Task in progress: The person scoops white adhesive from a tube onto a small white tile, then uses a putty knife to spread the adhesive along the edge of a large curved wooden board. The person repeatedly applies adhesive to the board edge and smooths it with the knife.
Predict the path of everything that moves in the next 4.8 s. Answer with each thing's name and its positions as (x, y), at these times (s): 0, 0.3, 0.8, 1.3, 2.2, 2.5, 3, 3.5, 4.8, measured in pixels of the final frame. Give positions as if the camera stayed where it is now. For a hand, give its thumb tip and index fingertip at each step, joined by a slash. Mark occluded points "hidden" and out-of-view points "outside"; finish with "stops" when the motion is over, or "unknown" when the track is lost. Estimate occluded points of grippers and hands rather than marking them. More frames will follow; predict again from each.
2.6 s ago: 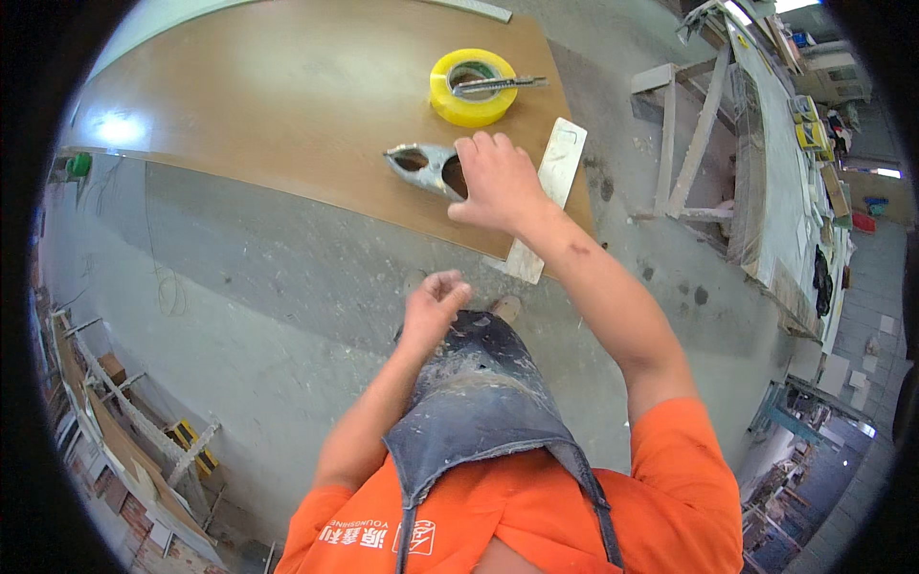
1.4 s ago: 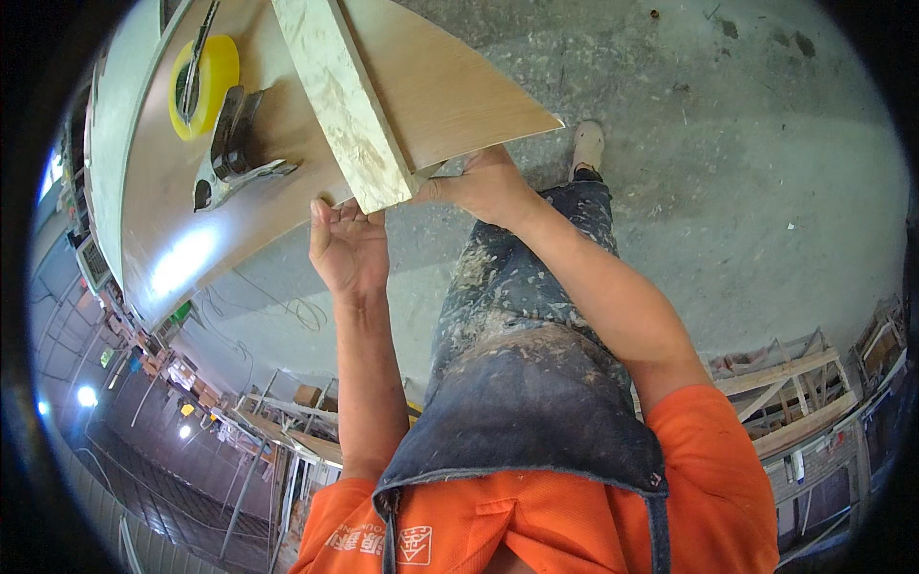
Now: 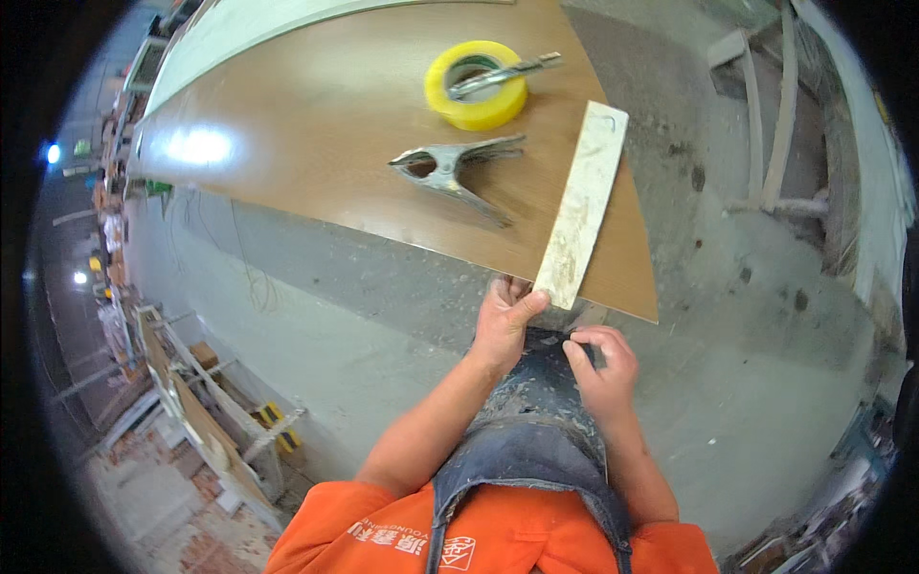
metal spring clamp: (444, 164) (444, 164) (638, 378) (590, 313) (578, 303) stops
metal spring clamp: (448, 181) (448, 181) (448, 181) (448, 181) (448, 181) (448, 181) (448, 181) (455, 176) (618, 167)
left hand: (546, 294)/(532, 257) (557, 293)/(541, 257) (548, 297)/(539, 265) (522, 286)/(520, 259) (479, 258)/(491, 246) (478, 252)/(485, 256) (507, 283)/(510, 261) (560, 313)/(535, 265) (517, 299)/(502, 261)
right hand: (563, 341)/(576, 327) (502, 208)/(505, 124) (569, 408)/(595, 314) (592, 322)/(614, 301) (577, 310)/(610, 273) (573, 350)/(603, 316) (495, 280)/(505, 206) (498, 232)/(485, 140) (653, 211)/(655, 192)

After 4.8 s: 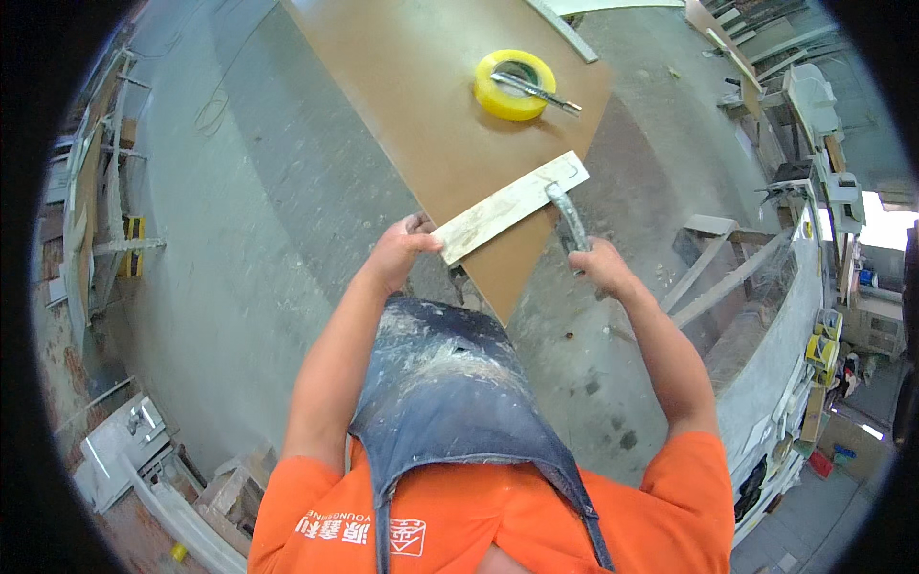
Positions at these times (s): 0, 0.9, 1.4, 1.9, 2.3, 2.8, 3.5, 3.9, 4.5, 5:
small white tile with adhesive: hidden hidden hidden (87, 149) (87, 149) (87, 149) (87, 149) (90, 149) (87, 124) (105, 86)
putty knife with yellow-black handle: hidden hidden hidden (96, 126) (96, 126) (96, 126) (96, 126) (98, 125) hidden (115, 63)
left hand: (438, 241)/(442, 213) (385, 266)/(393, 238) (228, 241)/(234, 240) (219, 295)/(225, 299) (219, 250)/(224, 256) (119, 152)/(123, 155) (98, 145)/(100, 148) (100, 148)/(102, 147) (95, 121)/(94, 128) (113, 82)/(113, 85)
right hand: (571, 259)/(580, 253) (423, 307)/(439, 281) (217, 239)/(230, 244) (178, 125)/(187, 124) (155, 124)/(162, 123) (145, 92)/(150, 93) (107, 101)/(105, 104) (106, 116)/(105, 120) (115, 67)/(115, 70) (121, 60)/(123, 59)

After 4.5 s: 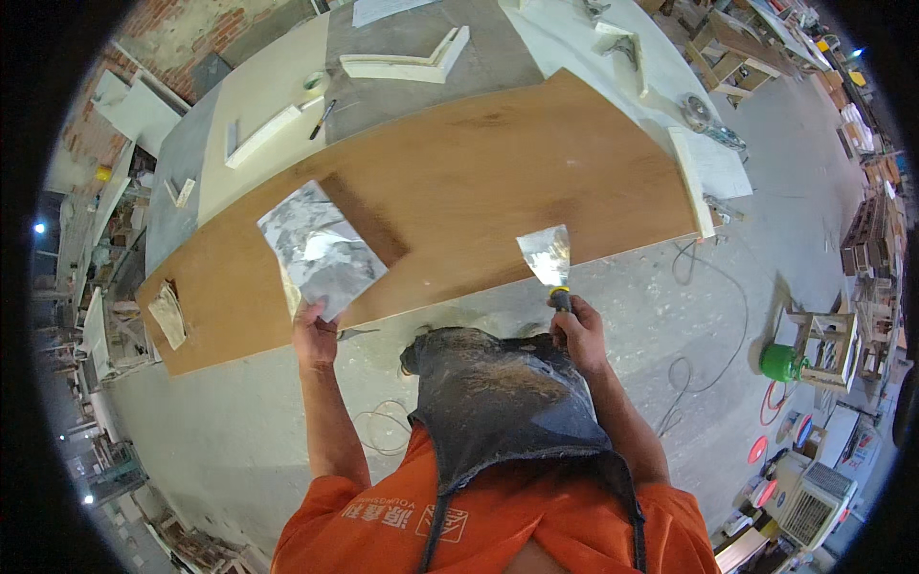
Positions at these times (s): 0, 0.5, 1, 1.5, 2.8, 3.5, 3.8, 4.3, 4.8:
small white tile with adhesive: (322, 250) (533, 224) (537, 214) (535, 225) stops
putty knife with yellow-black handle: (556, 283) (634, 244) (601, 200) stops
metal spring clamp: (722, 208) (722, 208) (722, 208) (722, 208) (714, 224) (697, 306) (691, 319) (708, 297) (739, 250)
metal spring clamp with red tip: hidden hidden hidden hidden (700, 232) (700, 232) (689, 237) (698, 242) (766, 228)
left hand: (317, 304)/(316, 285) (510, 285)/(513, 266) (502, 275)/(491, 263) (423, 363)/(397, 368) (700, 329)/(677, 331) (703, 310)/(682, 300) (699, 321)/(678, 313) (712, 300)/(687, 298) (736, 254)/(714, 256)
right hand: (554, 315)/(546, 306) (629, 271)/(633, 269) (613, 221)/(611, 208) (662, 234)/(661, 223) (718, 245)/(714, 241) (686, 267)/(685, 225) (669, 255)/(667, 228) (690, 261)/(683, 239) (753, 271)/(726, 265)

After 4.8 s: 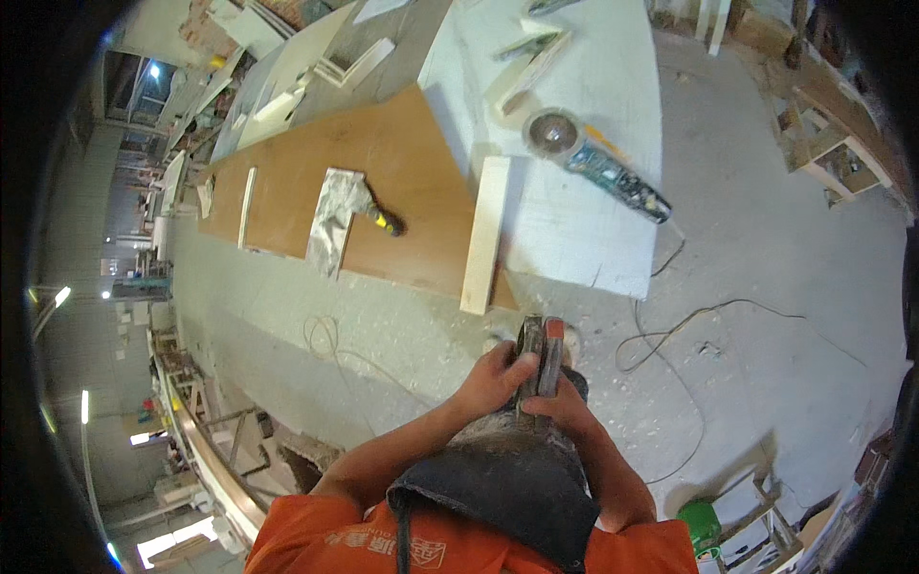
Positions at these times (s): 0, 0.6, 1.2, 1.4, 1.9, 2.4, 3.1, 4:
metal spring clamp: (528, 359) (588, 380) (596, 283) (625, 174) (611, 97) (607, 277) (604, 286) (511, 63)
metal spring clamp with red tip: (550, 356) (606, 389) (613, 290) (647, 156) (633, 67) (629, 223) (615, 231) (519, 34)
left hand: (533, 363)/(519, 346) (498, 285)/(467, 266) (471, 298)/(453, 279) (446, 257)/(431, 245) (598, 161)/(585, 152) (627, 282)/(631, 270) (602, 296)/(592, 291) (505, 102)/(498, 95)
right hand: (527, 400)/(526, 368) (592, 408)/(578, 390) (615, 318)/(608, 296) (637, 204)/(637, 192) (632, 126)/(623, 123) (664, 259)/(624, 235) (579, 69)/(573, 66) (541, 64)/(529, 71)

